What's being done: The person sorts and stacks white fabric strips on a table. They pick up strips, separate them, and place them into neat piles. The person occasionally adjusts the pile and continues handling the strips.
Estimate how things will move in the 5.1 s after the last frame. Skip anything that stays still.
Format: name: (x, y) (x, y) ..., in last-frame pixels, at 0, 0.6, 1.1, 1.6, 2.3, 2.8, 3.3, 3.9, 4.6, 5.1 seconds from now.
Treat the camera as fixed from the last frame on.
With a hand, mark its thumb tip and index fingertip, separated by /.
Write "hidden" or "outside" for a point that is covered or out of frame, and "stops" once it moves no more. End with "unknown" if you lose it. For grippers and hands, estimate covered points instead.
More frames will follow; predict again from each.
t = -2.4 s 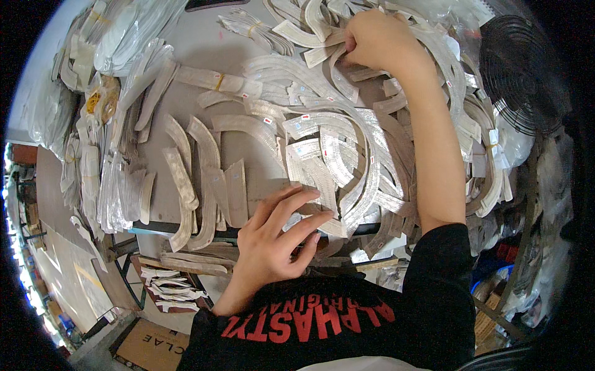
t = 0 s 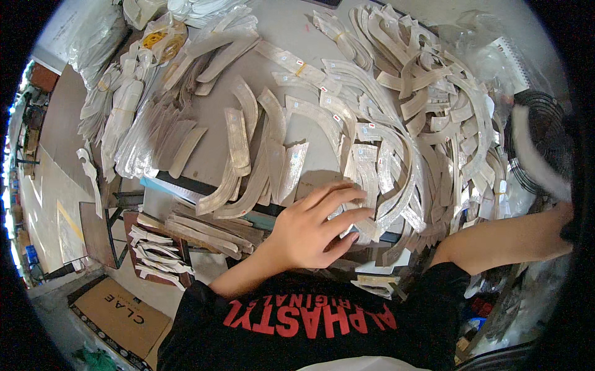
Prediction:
curved white fabric strip: (532, 160) (351, 188) (358, 185) (365, 192) (367, 196) (367, 194) (368, 197) (314, 181) (317, 158) (318, 154)
flat strip bundle with yellow band: (299, 68) (299, 68) (304, 55) (305, 30) (311, 36) stops
left hand: (350, 230)/(369, 212) (357, 215)/(366, 208) (354, 218)/(369, 207) (356, 226)/(370, 216) (355, 234)/(369, 228) (355, 230)/(369, 225) (356, 235)/(368, 228) (326, 205)/(344, 211) (323, 176)/(335, 176) (322, 178)/(338, 172)

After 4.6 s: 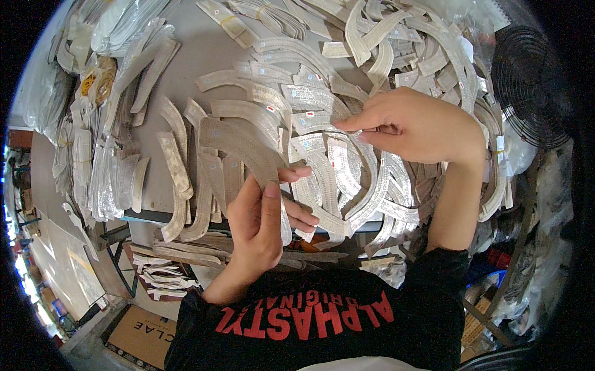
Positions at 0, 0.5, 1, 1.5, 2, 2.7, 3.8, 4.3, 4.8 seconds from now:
curved white fabric strip: (260, 160) (260, 155) (251, 160) (261, 161) (261, 162) (245, 166) (316, 147) (316, 139) (299, 137)
curved white fabric strip: (342, 169) (342, 169) (342, 169) (348, 172) (331, 139) (374, 108) (301, 81) (536, 112) (426, 214)
left hand: (268, 180)/(289, 173) (269, 181)/(290, 168) (265, 183)/(284, 170) (271, 183)/(289, 172) (271, 181)/(289, 172) (261, 185)/(276, 163) (308, 179)/(315, 154) (309, 171)/(311, 154) (307, 172)/(316, 158)
right hand: (366, 141)/(341, 128) (360, 139)/(337, 129) (360, 133)/(340, 122) (358, 149)/(354, 141) (336, 148)/(325, 126) (364, 111)/(354, 97) (306, 37)/(303, 31) unknown

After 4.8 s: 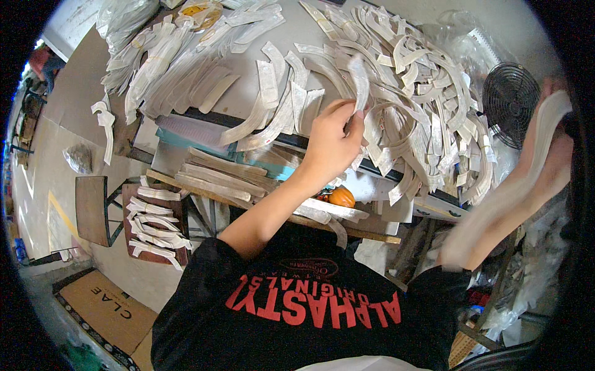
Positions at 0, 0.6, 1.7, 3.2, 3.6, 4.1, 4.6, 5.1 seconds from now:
curved white fabric strip: (361, 95) (343, 158) (366, 154) (358, 158) stops
curved white fabric strip: (441, 106) (344, 153) (367, 152) (360, 157) stops
left hand: (362, 117)/(366, 114) (352, 185)/(361, 184) (208, 99)/(203, 87) (211, 111)/(213, 93) (208, 105)/(209, 86) (206, 107)/(206, 80) (206, 107)/(211, 84) (208, 106)/(211, 84)

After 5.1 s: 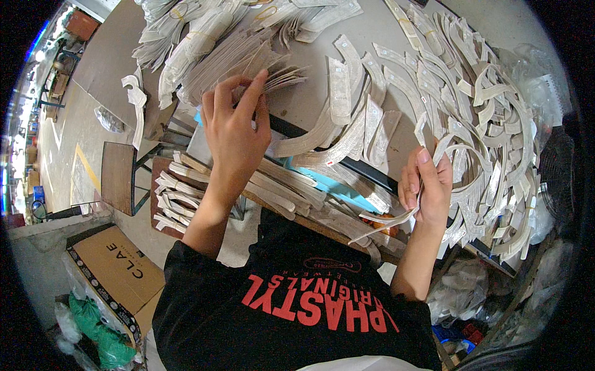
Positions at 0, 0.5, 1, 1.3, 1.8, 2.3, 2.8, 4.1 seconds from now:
left hand: (261, 100)/(268, 76) (260, 100)/(259, 83) (257, 105)/(258, 83) (258, 106)/(259, 86) (257, 105)/(260, 84) (262, 109)/(266, 83) (259, 105)/(260, 86) (262, 98)/(256, 77)
right hand: (422, 148)/(412, 143) (422, 148)/(412, 145) (422, 149)/(412, 146) (422, 148)/(413, 149) (421, 148)/(414, 154) (420, 149)/(413, 152) (420, 150)/(411, 150) (419, 150)/(413, 155)

